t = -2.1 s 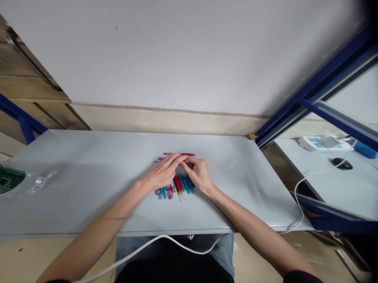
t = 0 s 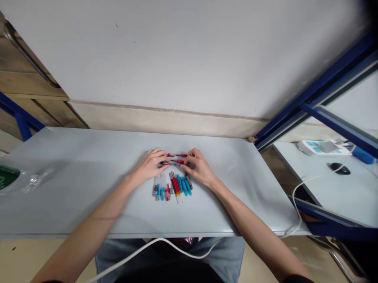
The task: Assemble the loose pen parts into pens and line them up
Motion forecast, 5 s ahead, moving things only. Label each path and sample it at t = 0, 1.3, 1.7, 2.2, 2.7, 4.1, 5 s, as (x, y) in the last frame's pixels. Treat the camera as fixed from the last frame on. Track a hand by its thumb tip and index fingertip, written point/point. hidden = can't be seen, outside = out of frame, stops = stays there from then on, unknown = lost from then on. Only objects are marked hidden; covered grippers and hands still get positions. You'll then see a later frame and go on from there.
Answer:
clear pen barrel with black clicker: hidden hidden hidden (174, 161) (175, 157) (171, 160) (164, 159)
red ink refill: (176, 185) (173, 182) (192, 161) (187, 156) (186, 152) (181, 160) hidden
left hand: (170, 165)/(170, 164) (164, 157)/(168, 149) (171, 154)/(175, 151) (175, 159)/(178, 158) (174, 158)/(177, 157) (173, 159)/(176, 160) (170, 159)/(173, 161)
right hand: (182, 166)/(185, 166) (170, 174)/(170, 174) (191, 152)/(190, 158) (196, 146)/(196, 150) (196, 145)/(195, 150) (185, 155)/(185, 158) (178, 164)/(179, 156)

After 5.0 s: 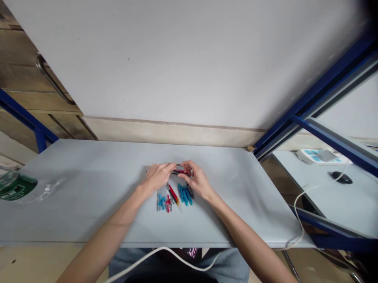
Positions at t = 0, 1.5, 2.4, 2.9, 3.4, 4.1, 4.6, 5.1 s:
left hand: (173, 169)/(176, 171) (172, 167)/(174, 169) (174, 168)/(175, 170) (175, 169)/(176, 171) (175, 171)/(175, 175) (173, 172)/(176, 175) (173, 171)/(176, 173) (180, 175)/(178, 176)
right hand: (180, 174)/(181, 166) (171, 192)/(171, 193) (170, 193)/(170, 195) (192, 161)/(195, 161) (184, 168)/(186, 168) (185, 167)/(187, 166) (186, 167)/(188, 167) (182, 171)/(184, 171)

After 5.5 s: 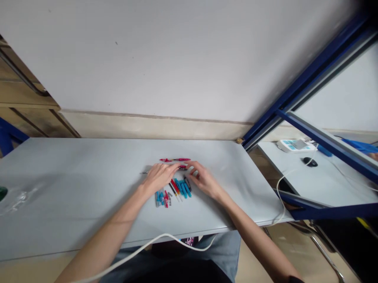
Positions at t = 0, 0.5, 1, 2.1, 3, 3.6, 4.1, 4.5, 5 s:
clear pen barrel with black clicker: (164, 169) (164, 169) (163, 167) (165, 167) (171, 163) (175, 160) (175, 165) stops
black pen grip section: (188, 183) (188, 182) (202, 161) (185, 165) (185, 162) (185, 161) (184, 167) (184, 168) (187, 168)
left hand: (177, 169)/(181, 165) (176, 168)/(177, 170) (175, 168)/(177, 170) (176, 167)/(179, 161) (178, 174)/(195, 160) (173, 161)/(172, 163) (175, 164)/(175, 164) stops
right hand: (190, 174)/(184, 163) (189, 192)/(183, 169) (200, 155)/(198, 162) (189, 159)/(186, 163) (187, 167)/(185, 172) (191, 159)/(190, 163) (188, 161)/(196, 174) (187, 162)/(193, 175) (185, 167)/(185, 173)

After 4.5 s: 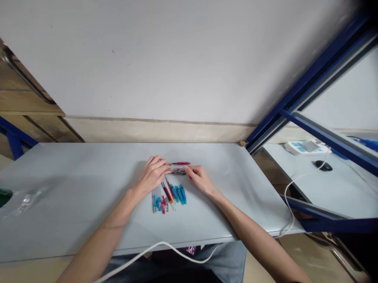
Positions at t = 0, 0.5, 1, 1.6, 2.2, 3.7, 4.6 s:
clear pen barrel with black clicker: (171, 171) (172, 171) (165, 178) (167, 175) (169, 173) (173, 172) (173, 172)
black pen grip section: (181, 172) (184, 173) (176, 178) hidden hidden (180, 173) (180, 173)
clear pen barrel with colored clicker: hidden hidden (154, 200) (154, 200) (154, 200) (165, 168) (168, 166)
red ink refill: (170, 191) (170, 191) (170, 191) (170, 191) (170, 191) (180, 160) (174, 164)
left hand: (171, 169)/(172, 170) (170, 169)/(172, 169) (150, 154)/(166, 151) (167, 174)/(166, 170) (162, 169)/(160, 171) (170, 168)/(171, 166) (167, 168)/(173, 167)
right hand: (184, 166)/(191, 179) (182, 172)/(182, 178) (178, 177)/(178, 183) (178, 176)/(177, 179) (180, 177)/(178, 179) (191, 152)/(191, 156) (180, 162)/(180, 168)

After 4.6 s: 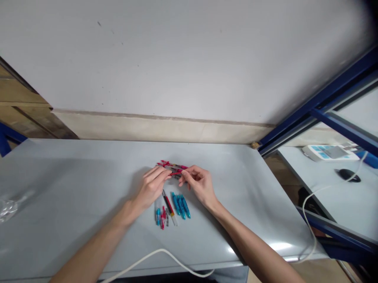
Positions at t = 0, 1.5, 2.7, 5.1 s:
clear pen barrel with colored clicker: (169, 175) (154, 182) (165, 179) (158, 176)
red ink refill: (177, 174) (155, 165) hidden hidden
left hand: (168, 176)/(175, 175) (159, 168)/(160, 165) (163, 177)/(168, 177) (164, 175)/(167, 176)
right hand: (184, 171)/(183, 176) (160, 210)/(153, 195) (178, 181)/(169, 178) unknown

